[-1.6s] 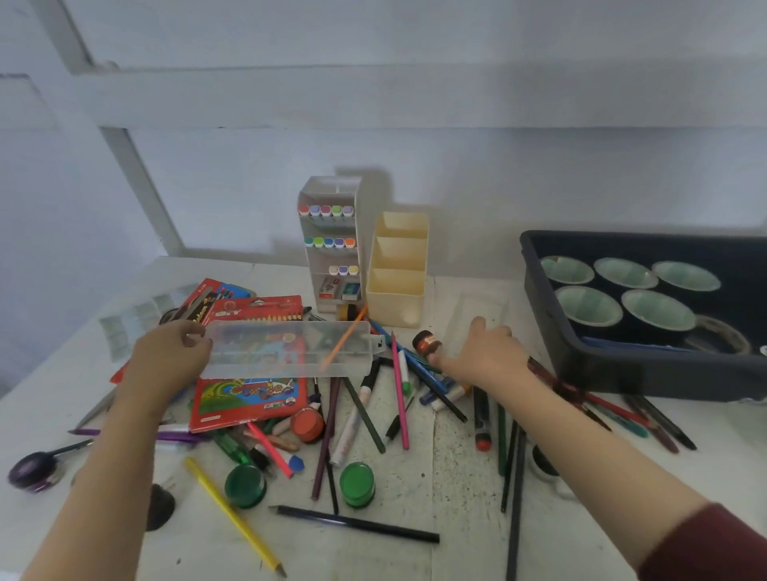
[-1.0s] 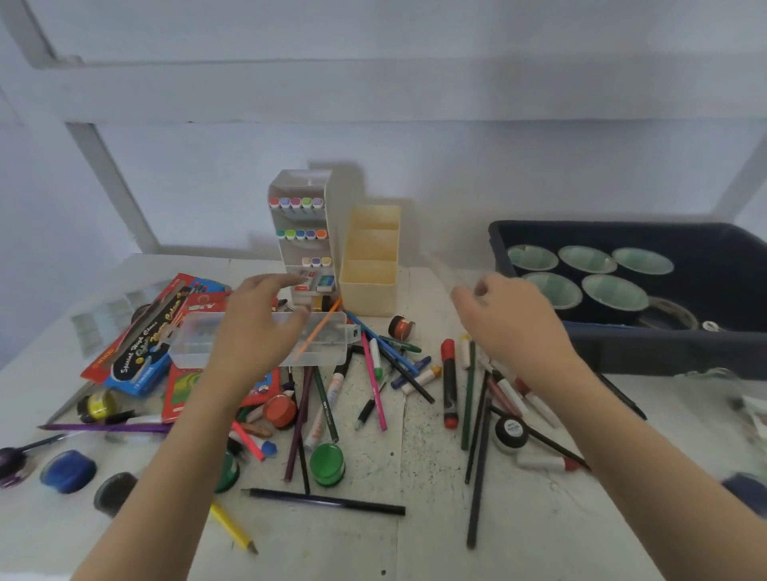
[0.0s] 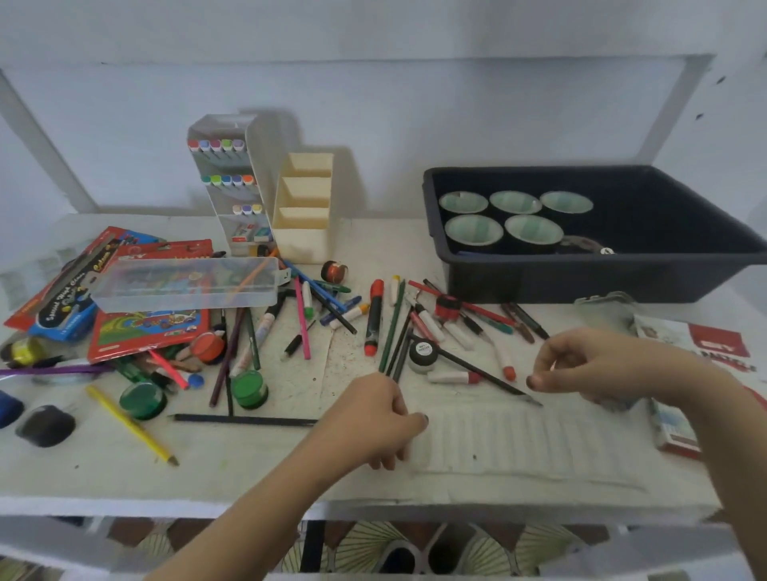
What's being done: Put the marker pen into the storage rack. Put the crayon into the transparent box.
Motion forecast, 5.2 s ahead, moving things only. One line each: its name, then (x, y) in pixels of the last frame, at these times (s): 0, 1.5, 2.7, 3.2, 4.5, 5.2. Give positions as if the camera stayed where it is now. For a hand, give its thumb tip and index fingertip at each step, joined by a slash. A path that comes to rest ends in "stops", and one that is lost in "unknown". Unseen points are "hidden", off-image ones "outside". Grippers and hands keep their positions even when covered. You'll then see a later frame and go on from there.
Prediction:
transparent ridged crayon tray: (515, 441) (418, 409) (432, 418) stops
red crayon in white wrapper: (453, 377) (453, 377) (457, 365) (492, 404) (495, 432) (492, 432)
black crayon in white wrapper: (429, 322) (429, 322) (436, 330) (432, 328) (453, 410) (463, 413)
dark navy pencil: (246, 420) (217, 426) (236, 419) stops
dark gray pencil: (400, 359) (365, 356) hidden (347, 376) stops
left hand: (425, 413)/(409, 439) (340, 389)/(329, 393) (441, 317)/(417, 313) (434, 333)/(424, 322) (450, 422)/(457, 419) (457, 418)/(483, 418)
right hand: (521, 384)/(534, 383) (478, 387)/(503, 400) (455, 366)/(459, 358) (487, 384)/(479, 373) (475, 416)/(473, 397) (474, 420)/(472, 392)

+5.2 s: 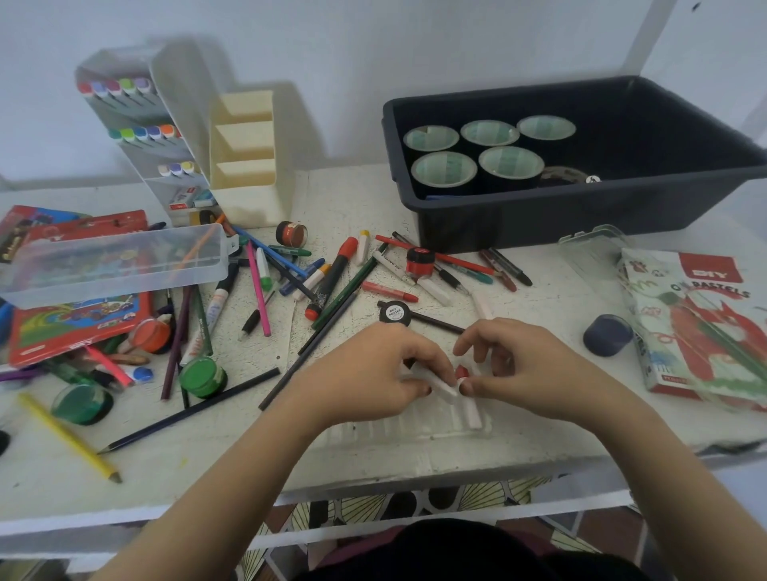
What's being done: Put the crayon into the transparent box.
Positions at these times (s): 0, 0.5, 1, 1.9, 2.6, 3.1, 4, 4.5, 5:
transparent ridged crayon tray: (401, 422) (401, 422) (401, 422) (405, 405) (375, 393) (365, 390) (343, 388) (344, 384) (346, 378)
red crayon in white wrapper: (470, 401) (469, 400) (469, 403) (448, 379) stops
black crayon in white wrapper: (437, 382) (447, 398) (455, 401) (431, 382) stops
red-orange crayon in white wrapper: (483, 307) (483, 307) (483, 307) (483, 306) (460, 315) (431, 354) (423, 381) (423, 379) (420, 371)
left hand: (433, 384)/(462, 382) (442, 376)/(445, 361) (469, 393)/(461, 363) (414, 465)/(422, 347) (374, 430)/(358, 340) (361, 420)/(337, 330) (355, 419)/(334, 335) (356, 415)/(351, 356) (356, 413)/(345, 359)
right hand: (453, 383)/(449, 353) (453, 382)/(451, 352) (454, 381)/(452, 354) (474, 314)/(496, 316) (470, 305)/(465, 298) (434, 328)/(432, 316) (416, 361)/(415, 354) (415, 363)/(413, 347) (427, 327)/(423, 328)

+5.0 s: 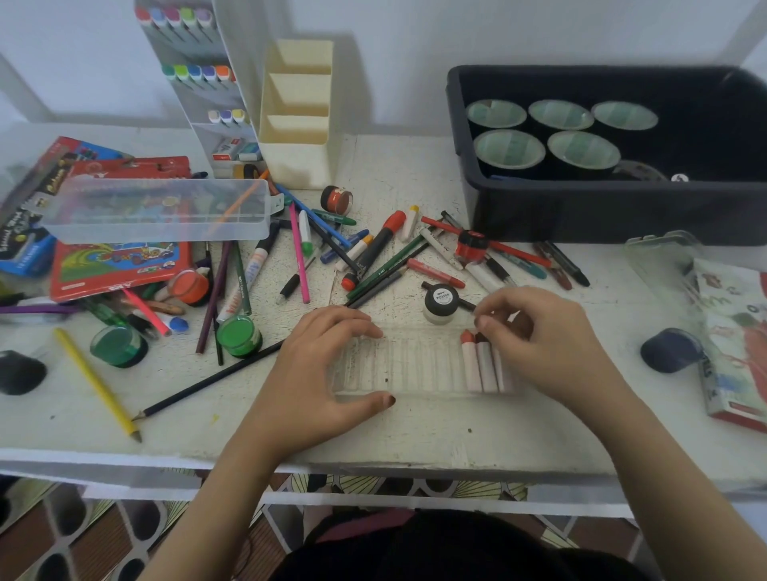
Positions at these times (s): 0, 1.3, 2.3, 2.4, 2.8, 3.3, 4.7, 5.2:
brown crayon in white wrapper: (482, 277) (468, 349) (453, 353) (454, 359) stops
yellow crayon in white wrapper: (411, 222) (411, 222) (411, 222) (411, 222) (411, 222) hidden (451, 341) (441, 358)
left hand: (397, 395)/(387, 338) (399, 394)/(384, 325) (397, 397)/(396, 358) (397, 397)/(396, 357) (394, 395)/(390, 345) (385, 390)/(385, 334) stops
right hand: (477, 316)/(473, 316) (465, 358)/(461, 352) (446, 373)/(453, 370) (448, 374)/(442, 354) (443, 364)/(435, 339) (405, 210)/(415, 218) (435, 336)/(431, 319) (424, 347)/(420, 319)

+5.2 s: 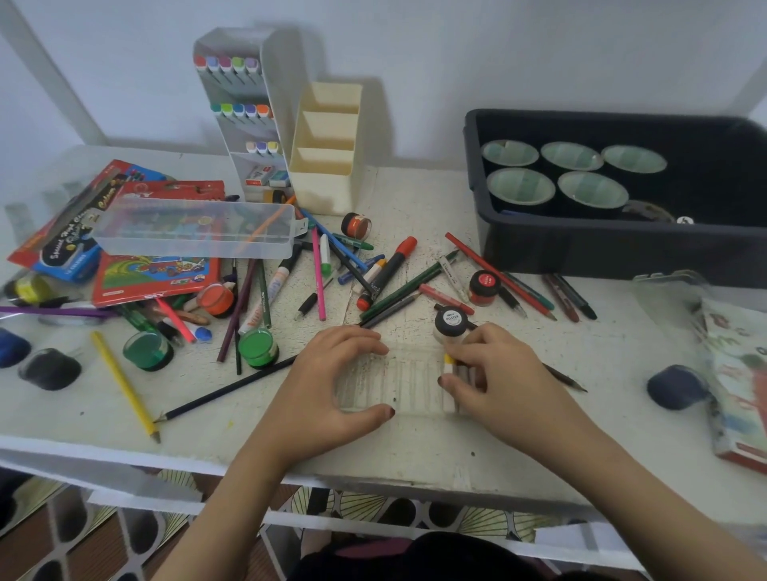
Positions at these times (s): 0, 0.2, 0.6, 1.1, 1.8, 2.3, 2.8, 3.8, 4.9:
yellow-orange crayon in white wrapper: (370, 274) (370, 274) (370, 274) (370, 274) (370, 274) (368, 274) (376, 271) (424, 378) (429, 379)
left hand: (396, 409)/(392, 351) (397, 410)/(394, 332) (398, 405)/(402, 342) (398, 403)/(402, 338) (391, 405)/(396, 342) stops
right hand: (432, 368)/(429, 341) (433, 372)/(428, 343) (438, 381)/(437, 337) (435, 383)/(436, 336) (387, 263)/(369, 260) (378, 275)/(370, 264) (382, 261)/(374, 261) (415, 350)/(422, 334) (419, 368)/(409, 333)

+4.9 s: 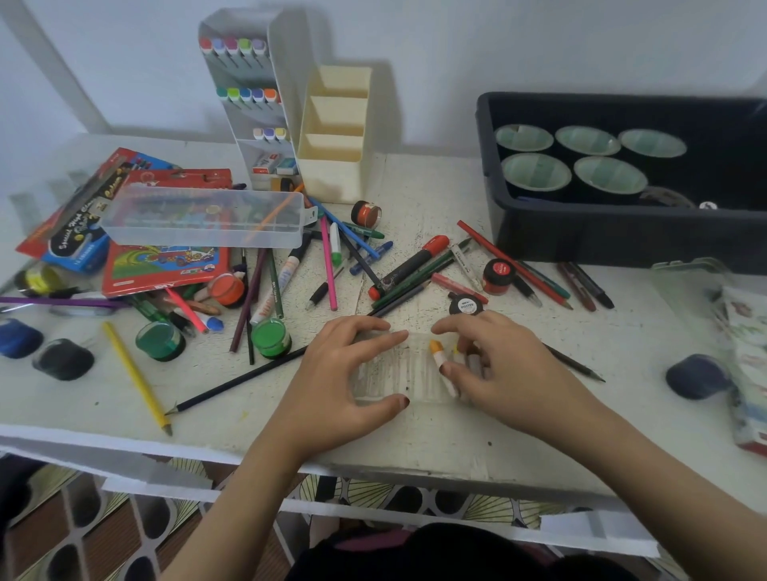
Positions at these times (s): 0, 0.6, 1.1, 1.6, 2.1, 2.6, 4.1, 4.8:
transparent ridged crayon tray: (422, 369) (426, 371) (427, 369) (425, 370) (424, 369) (419, 368) (403, 370) (404, 368)
green crayon in white wrapper: (336, 243) (336, 243) (336, 243) (336, 243) (336, 243) (329, 237) (421, 355) (419, 360)
left hand: (409, 394)/(410, 331) (409, 395)/(410, 332) (410, 394)/(411, 330) (406, 395)/(407, 332) (385, 380)/(398, 326) (374, 377)/(394, 327) (415, 391)/(401, 330) (414, 389)/(400, 328)
right hand: (434, 358)/(423, 323) (439, 382)/(426, 327) (441, 375)/(433, 336) (428, 381)/(430, 335) (368, 231)/(351, 221) (325, 252)/(323, 220) (426, 386)/(417, 375) (427, 385)/(421, 377)

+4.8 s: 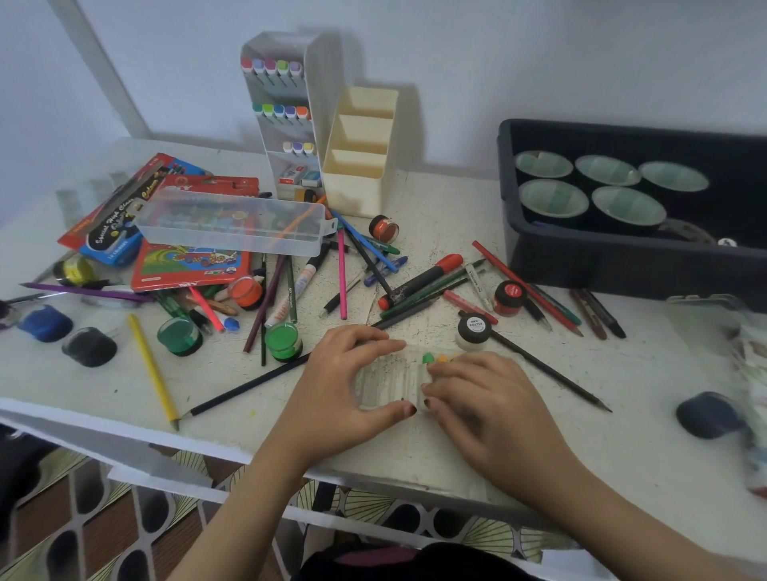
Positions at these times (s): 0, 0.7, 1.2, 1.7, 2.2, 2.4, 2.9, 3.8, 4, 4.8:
blue crayon in white wrapper: (222, 319) (222, 319) (222, 319) (222, 319) (222, 319) (222, 319) (221, 317) (243, 283) (287, 283) (333, 338)
violet crayon in white wrapper: hidden hidden hidden hidden hidden hidden (88, 279) (90, 273) (66, 260) (312, 370)
left hand: (418, 403)/(409, 341) (419, 405)/(409, 353) (418, 402)/(408, 350) (408, 374)/(399, 335) (222, 310)/(233, 296) (128, 308)/(133, 284) (70, 283)/(88, 278) (96, 277)/(108, 266) (73, 266)/(71, 256) (302, 378)/(299, 379)
right hand: (432, 400)/(426, 391) (423, 403)/(422, 373) (421, 400)/(425, 375) (416, 371)/(420, 365) (295, 330)/(297, 328) (242, 323)/(244, 312) (225, 333)/(229, 318) (250, 291)/(239, 274) (297, 288)/(292, 265) (337, 332)/(339, 325)

